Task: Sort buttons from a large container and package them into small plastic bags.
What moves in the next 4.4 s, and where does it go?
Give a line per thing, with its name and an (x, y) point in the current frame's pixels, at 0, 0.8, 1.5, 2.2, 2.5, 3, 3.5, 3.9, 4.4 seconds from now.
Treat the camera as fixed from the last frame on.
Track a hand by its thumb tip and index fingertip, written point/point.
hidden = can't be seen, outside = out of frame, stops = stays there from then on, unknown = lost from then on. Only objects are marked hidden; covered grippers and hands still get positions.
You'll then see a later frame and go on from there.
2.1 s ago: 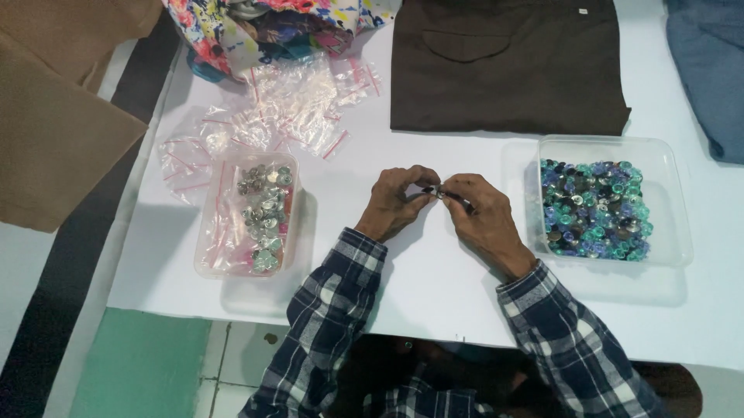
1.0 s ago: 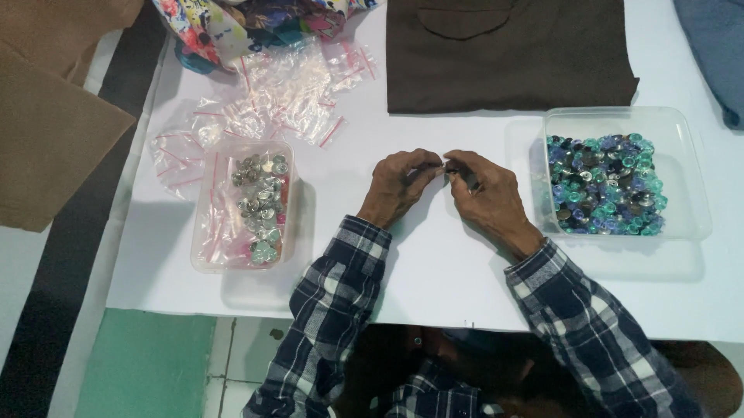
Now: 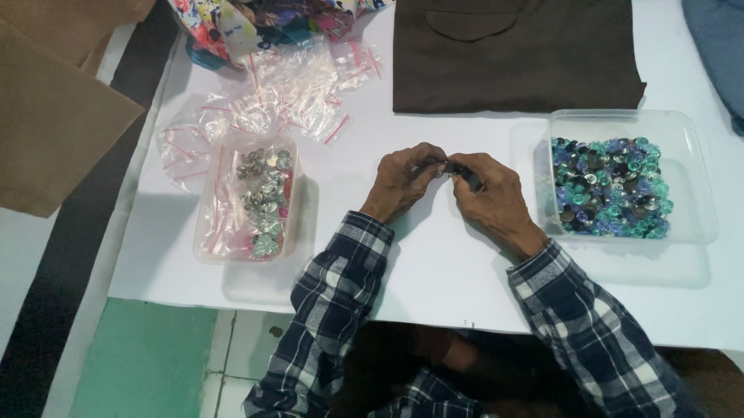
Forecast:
dark metallic button: (446, 166) (445, 175) (437, 177) (444, 175) (445, 187) stops
left hand: (440, 168)/(448, 158) (441, 173)/(447, 160) (429, 179)/(439, 161) (450, 172)/(453, 158) (554, 190)/(568, 186) (568, 187)/(573, 186) (561, 180)/(566, 178) (587, 185)/(602, 172) (570, 175)/(582, 174)
right hand: (458, 174)/(448, 160) (455, 177)/(447, 163) (446, 178)/(437, 164) (462, 184)/(458, 162) (596, 202)/(587, 191) (619, 178)/(605, 165) (610, 189)/(602, 183) (615, 185)/(605, 179) (620, 188)/(611, 179)

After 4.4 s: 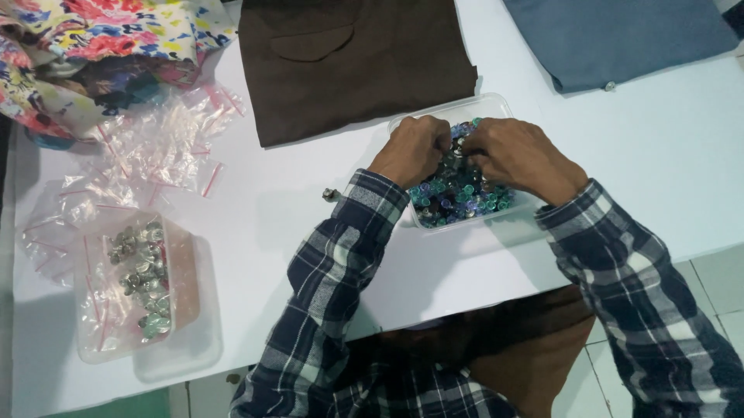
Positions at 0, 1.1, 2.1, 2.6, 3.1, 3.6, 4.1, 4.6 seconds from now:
dark metallic button: hidden hidden (454, 139) (460, 135) (346, 258) (341, 211) stops
left hand: (434, 154)/(444, 151) (435, 146)/(441, 144) (445, 144)/(455, 133) (455, 136)/(463, 126) (324, 268)/(331, 271) (325, 224)/(318, 210) (326, 227)/(313, 201) (350, 212)/(341, 197)
right hand: (475, 157)/(468, 149) (470, 166)/(470, 158) (467, 143)/(456, 136) (464, 140)/(454, 127) (345, 263)/(339, 259) (336, 219)/(334, 206) (341, 222)/(338, 201) (363, 246)/(353, 227)

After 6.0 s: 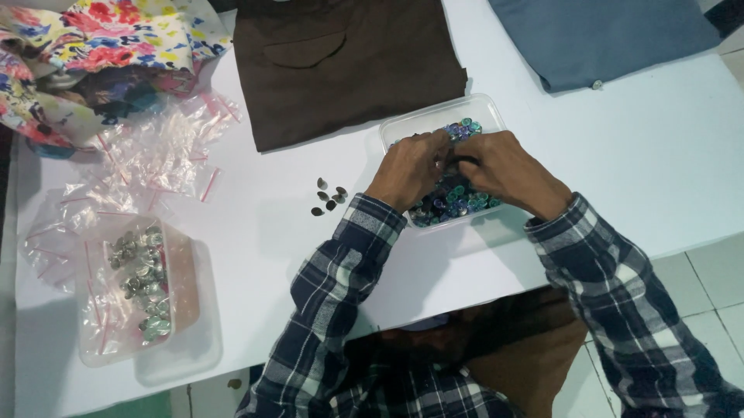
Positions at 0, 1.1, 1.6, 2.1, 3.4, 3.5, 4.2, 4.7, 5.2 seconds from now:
small clear zip bag: hidden hidden hidden hidden (200, 206) (200, 214) (296, 204) (309, 209) (289, 185)
dark metallic button: (317, 211) (317, 211) (317, 211) (315, 210) (296, 223) stops
left hand: (435, 167)/(445, 155) (318, 226)/(316, 218) (301, 231)/(281, 215) (309, 224)/(297, 206) (208, 238)/(201, 224) (211, 233)/(201, 222) (310, 246)/(277, 242) (296, 234)/(300, 230) (283, 212)/(281, 203)
right hand: (458, 167)/(448, 160) (332, 224)/(329, 217) (333, 223)/(338, 199) (322, 221)/(324, 195) (205, 196)/(205, 197) (209, 206)/(206, 203) (319, 233)/(321, 230) (325, 229)/(318, 230) (313, 198)/(307, 190)

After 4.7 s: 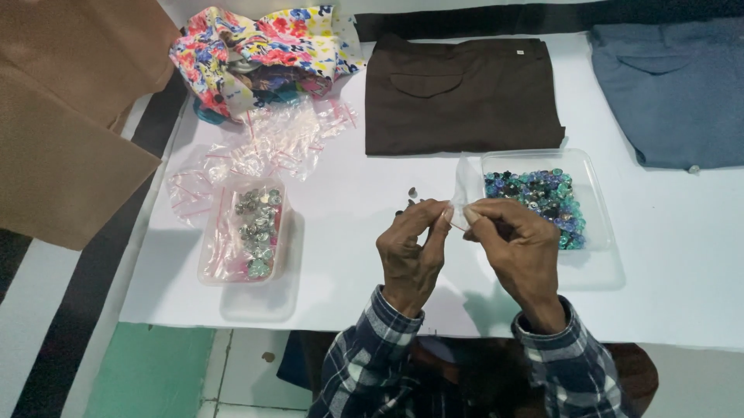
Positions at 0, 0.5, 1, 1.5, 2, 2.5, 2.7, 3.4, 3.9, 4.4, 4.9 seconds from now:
small clear zip bag: (465, 192) (446, 172) (442, 166) (456, 189) (462, 198) (452, 216) (450, 225) (436, 240) (392, 218) (401, 219) (405, 216)
dark metallic button: (435, 220) (435, 220) (435, 220) (435, 220) (435, 220) (435, 220) (435, 220) (435, 220) (437, 214) (434, 210) (412, 202)
left hand: (449, 210)/(455, 206) (433, 192)/(435, 184) (424, 171)/(433, 166) (442, 183)/(450, 164) (449, 207)/(459, 199) (429, 230)/(443, 227) (437, 236)/(439, 227) (427, 240)/(418, 244) (379, 214)/(375, 217) (385, 206)/(381, 208) (393, 205)/(389, 211)
right hand: (470, 213)/(465, 212) (460, 187)/(458, 179) (471, 185)/(436, 173) (476, 189)/(461, 189) (478, 193)/(474, 200) (467, 220)/(452, 220) (475, 239)/(455, 211) (459, 232)/(438, 234) (436, 221)/(430, 201) (436, 218)/(438, 212) (412, 204)/(408, 197)

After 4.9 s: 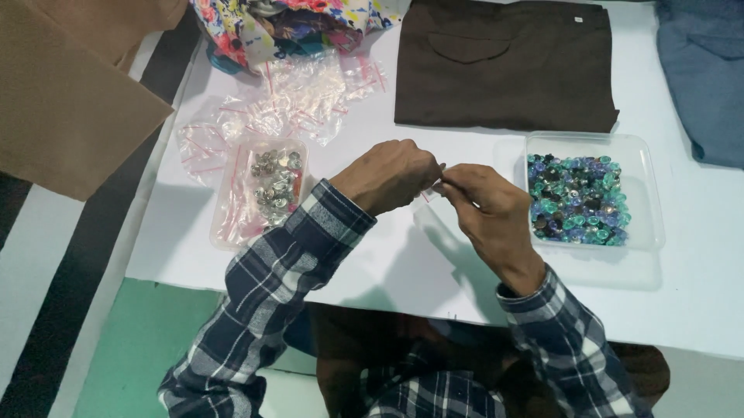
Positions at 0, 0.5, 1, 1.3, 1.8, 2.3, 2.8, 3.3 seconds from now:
small clear zip bag: (430, 195) (427, 199) (414, 201) (419, 200) (423, 195) (422, 196) (407, 196) (413, 196)
dark metallic button: (444, 169) (444, 169) (444, 169) (444, 169) hidden hidden hidden (448, 187)
dark metallic button: (447, 191) (445, 190) (443, 189) (452, 189) (434, 180) hidden hidden hidden
left hand: (417, 182)/(413, 189) (418, 187)/(416, 192) (403, 183)/(399, 189) (403, 182)/(404, 185) (412, 181)/(414, 184) (416, 180)/(413, 187) (396, 182)/(397, 185) (401, 181)/(403, 185)
right hand: (443, 184)/(440, 176) (434, 192)/(433, 185) (447, 199)/(445, 189) (455, 194)/(455, 189) (435, 184)/(432, 173) (434, 186)/(427, 174) (437, 185)/(431, 179) (451, 193)/(446, 187)

